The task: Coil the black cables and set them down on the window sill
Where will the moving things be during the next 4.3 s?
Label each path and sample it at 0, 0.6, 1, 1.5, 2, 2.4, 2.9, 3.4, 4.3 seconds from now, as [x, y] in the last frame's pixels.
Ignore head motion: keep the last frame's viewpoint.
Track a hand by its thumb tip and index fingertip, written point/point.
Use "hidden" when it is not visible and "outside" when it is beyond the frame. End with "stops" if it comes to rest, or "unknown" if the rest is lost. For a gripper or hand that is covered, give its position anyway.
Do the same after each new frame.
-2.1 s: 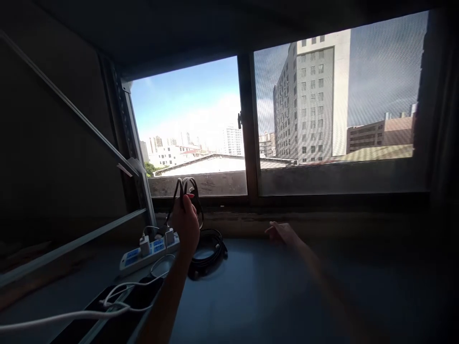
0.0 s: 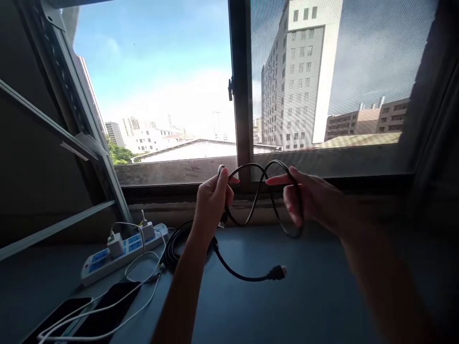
black HDMI cable: [257, 205] [257, 224] [266, 245] [263, 234] [261, 208] [269, 182] [253, 198] [262, 224] [270, 206]
left hand: [229, 168]/[238, 188] [236, 170]/[241, 190] [265, 188]/[255, 208] [253, 177]/[246, 209] [231, 175]/[232, 192] [194, 168]/[205, 185] [198, 164]/[207, 188] [246, 177]/[254, 200] [241, 188]/[247, 199]
right hand: [286, 168]/[267, 182] [269, 190]/[260, 173] [266, 184]/[261, 186] [255, 188]/[258, 188] [304, 156]/[303, 166] [344, 149]/[353, 160] [309, 182]/[305, 171] [256, 229]/[247, 219] [311, 162]/[304, 170]

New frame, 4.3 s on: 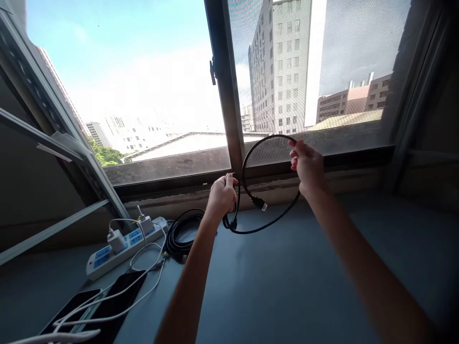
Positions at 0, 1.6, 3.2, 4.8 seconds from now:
black HDMI cable: [260, 188] [235, 178] [248, 171] [313, 196]
right hand: [296, 141]/[289, 149] [255, 169]/[261, 171] [264, 153]/[279, 176] [374, 104]/[353, 134]

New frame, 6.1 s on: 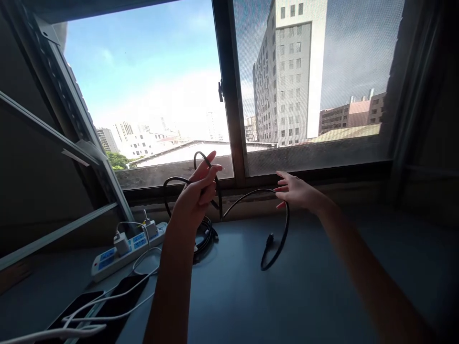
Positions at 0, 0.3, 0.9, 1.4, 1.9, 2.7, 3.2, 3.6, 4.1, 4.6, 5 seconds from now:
black HDMI cable: [228, 203] [233, 196] [254, 196] [257, 213] [261, 204] [252, 195] [260, 204] [270, 186] [263, 188] [262, 177] [252, 185]
left hand: [220, 176]/[217, 153] [217, 174]/[215, 155] [235, 185]/[226, 187] [253, 185]/[253, 206] [250, 190]/[239, 173] [223, 169]/[212, 197] [239, 175]/[225, 199] [263, 194]/[267, 206] [275, 214]/[287, 242] [252, 183]/[254, 190] [234, 183]/[235, 177]
right hand: [277, 194]/[275, 172] [288, 182]/[281, 180] [282, 165]/[280, 169] [244, 186]/[244, 186] [261, 185]/[253, 173] [261, 173]/[261, 177] [266, 181]/[297, 194] [279, 172]/[302, 186] [271, 181]/[296, 200] [278, 171]/[296, 184] [255, 182]/[263, 154]

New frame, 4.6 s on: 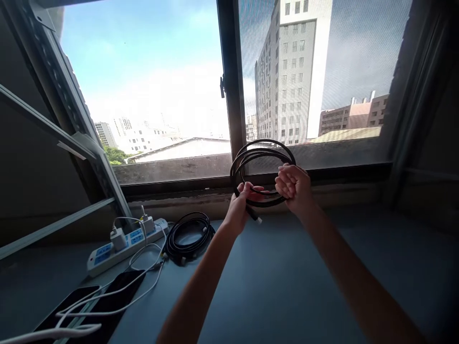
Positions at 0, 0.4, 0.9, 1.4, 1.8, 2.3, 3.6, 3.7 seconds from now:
black HDMI cable: [262, 175] [253, 183] [257, 199] [246, 191] [241, 192] [248, 187] [243, 192] [243, 192]
left hand: [252, 181]/[253, 188] [234, 180]/[234, 174] [244, 185]/[240, 184] [235, 185]/[235, 188] [223, 179]/[216, 194] [229, 180]/[222, 194] [228, 180]/[217, 190] [230, 182]/[219, 191]
right hand: [279, 170]/[296, 183] [255, 180]/[264, 152] [257, 176]/[250, 173] [251, 187]/[250, 158] [251, 182]/[250, 186] [260, 172]/[259, 166] [245, 189]/[261, 194] [252, 185]/[257, 174]

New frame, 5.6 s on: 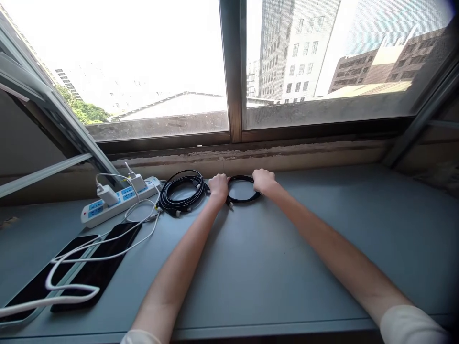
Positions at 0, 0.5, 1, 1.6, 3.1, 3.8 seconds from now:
black HDMI cable: [184, 191] [184, 191] [184, 191] [184, 191] [159, 176] [206, 130]
left hand: [229, 178]/[225, 183] [232, 184]/[227, 181] [236, 174]/[229, 177] [209, 179]/[200, 182] [163, 142]/[167, 151] [185, 74]/[195, 94]
right hand: [254, 184]/[256, 182] [256, 185]/[257, 183] [260, 183]/[258, 184] [263, 156]/[261, 159] [268, 144]/[269, 150] [243, 145]/[240, 145]

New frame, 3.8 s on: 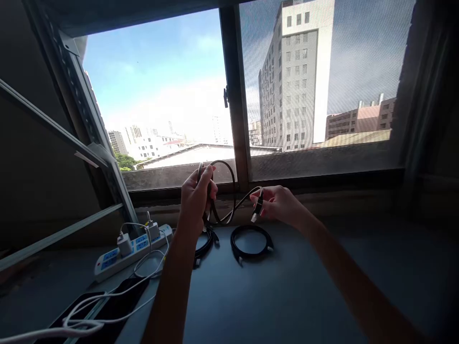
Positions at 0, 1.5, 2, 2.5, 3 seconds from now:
black HDMI cable: [224, 195] [249, 193] [260, 199] [251, 200] [244, 218]
left hand: [214, 165]/[218, 172] [192, 165]/[204, 162] [216, 175]/[207, 196] [241, 182]/[252, 196] [245, 178]/[260, 219]
right hand: [252, 200]/[250, 200] [309, 157]/[296, 165] [321, 142]/[298, 151] [271, 170]/[261, 175] [250, 215]/[249, 203]

